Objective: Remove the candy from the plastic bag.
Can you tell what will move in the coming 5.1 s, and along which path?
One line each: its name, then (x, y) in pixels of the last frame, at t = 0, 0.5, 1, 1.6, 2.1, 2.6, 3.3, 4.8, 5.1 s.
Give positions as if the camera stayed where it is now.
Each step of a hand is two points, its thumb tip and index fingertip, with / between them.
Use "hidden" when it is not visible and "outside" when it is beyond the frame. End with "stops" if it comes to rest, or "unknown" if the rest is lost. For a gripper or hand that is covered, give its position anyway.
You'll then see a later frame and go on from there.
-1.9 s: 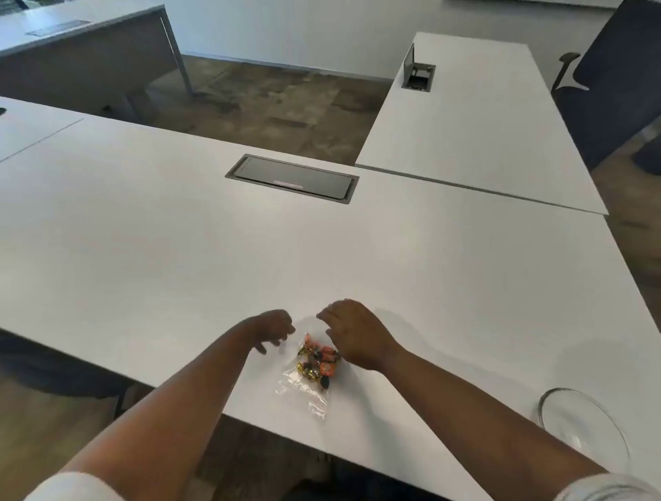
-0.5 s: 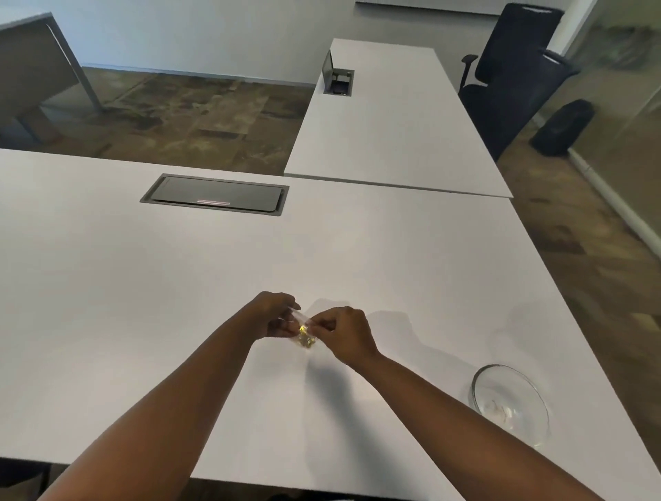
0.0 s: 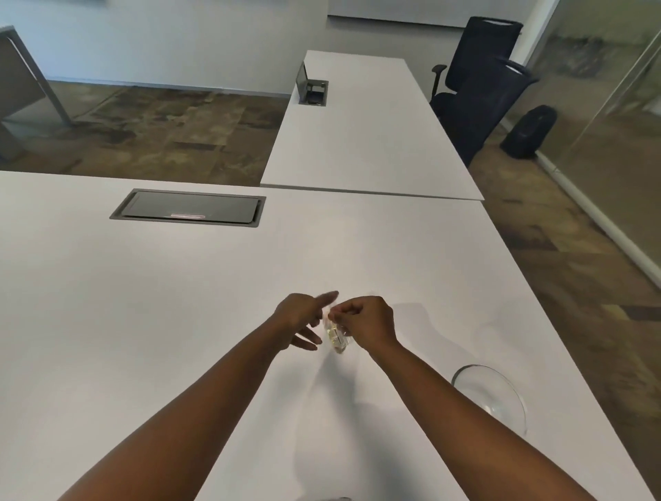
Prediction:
clear plastic bag: (336, 332) (340, 326) (341, 325) (327, 323) (318, 326) (318, 322) (332, 307) (347, 296) (350, 294)
bunch of orange and gold wrapped candies: (338, 338) (344, 336) (342, 337) (328, 333) (320, 335) (320, 332) (332, 314) (348, 309) (349, 310)
glass bowl: (491, 400) (491, 400) (487, 407) (412, 351) (380, 332) stops
left hand: (337, 292)/(323, 318) (325, 323)/(340, 333) (324, 313)/(331, 321) (315, 305)/(320, 319) (308, 306)/(313, 321) (307, 304)/(312, 318) (322, 285)/(328, 295) (343, 280)/(342, 290) (345, 273)/(345, 282)
right hand: (331, 316)/(331, 316) (363, 322)/(362, 321) (483, 380)/(474, 381) (438, 351)/(429, 352) (405, 327)/(404, 333) (401, 332)/(402, 337) (327, 294)/(328, 289) (344, 290)/(345, 287) (344, 281)/(343, 282)

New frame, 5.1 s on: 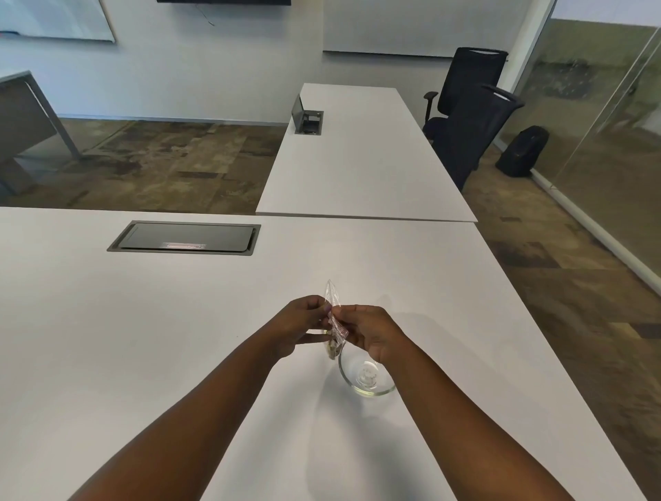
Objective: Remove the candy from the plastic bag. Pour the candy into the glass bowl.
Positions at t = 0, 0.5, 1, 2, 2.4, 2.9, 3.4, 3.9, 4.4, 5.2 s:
clear plastic bag: (335, 326) (337, 328) (331, 333) (342, 307) (363, 315) (373, 341) (369, 350) (368, 348) (366, 346) (365, 320)
bunch of orange and gold wrapped candies: (335, 343) (338, 340) (330, 344) (334, 324) (381, 322) (387, 334) (370, 359) (370, 366) (369, 367) (367, 372)
left hand: (332, 304)/(331, 314) (332, 306)/(334, 311) (325, 309)/(318, 315) (325, 288)/(318, 296) (342, 305)/(337, 298) (353, 341)/(356, 337) (348, 352)/(349, 348) (343, 355)/(347, 352) (341, 357)/(347, 354) (355, 335)/(355, 334)
right hand: (331, 312)/(329, 313) (333, 310)/(329, 313) (339, 315)/(336, 318) (365, 291)/(354, 307) (373, 314)/(366, 314) (372, 343)/(380, 331) (375, 348)/(379, 334) (386, 344)/(376, 331) (389, 329)/(374, 325) (380, 309)/(372, 302)

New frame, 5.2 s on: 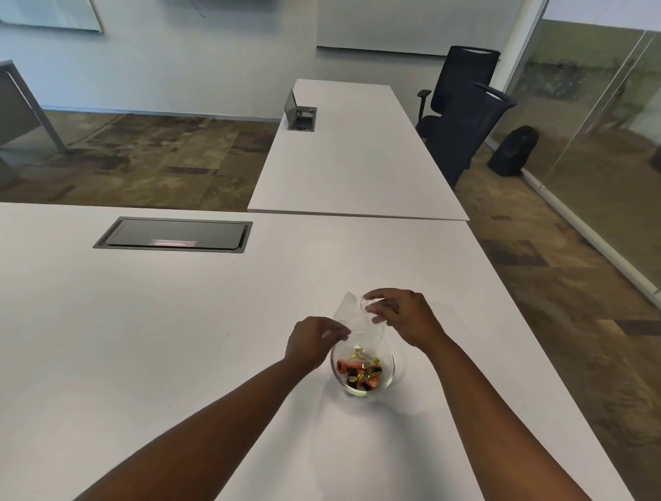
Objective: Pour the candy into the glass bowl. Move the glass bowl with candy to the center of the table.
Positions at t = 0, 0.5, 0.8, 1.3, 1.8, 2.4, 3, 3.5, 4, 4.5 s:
clear plastic bag: (357, 318) (299, 335) (304, 384) (299, 395) (302, 407) (302, 407) (302, 407) hidden hidden hidden
bunch of orange and gold wrapped candies: (359, 371) (359, 371) (359, 371) (358, 370) (355, 368) (349, 336) (366, 286) (368, 275) stops
glass bowl: (362, 365) (362, 365) (362, 365) (362, 365) (359, 360) (350, 326) (367, 276) (369, 265) stops
left hand: (347, 334)/(347, 333) (286, 348)/(291, 351) (290, 394)/(294, 395) (283, 394)/(274, 406) (297, 347)/(294, 338) (317, 311)/(333, 320) (338, 271)/(348, 279) (344, 260)/(351, 270) (340, 264)/(346, 270) (340, 265)/(345, 270)
right hand: (372, 308)/(364, 301) (382, 318)/(385, 319) (384, 338)/(398, 342) (378, 366)/(386, 362) (379, 381)/(379, 362) (376, 318)/(371, 320) (387, 279)/(382, 282) (391, 271)/(382, 270) stops

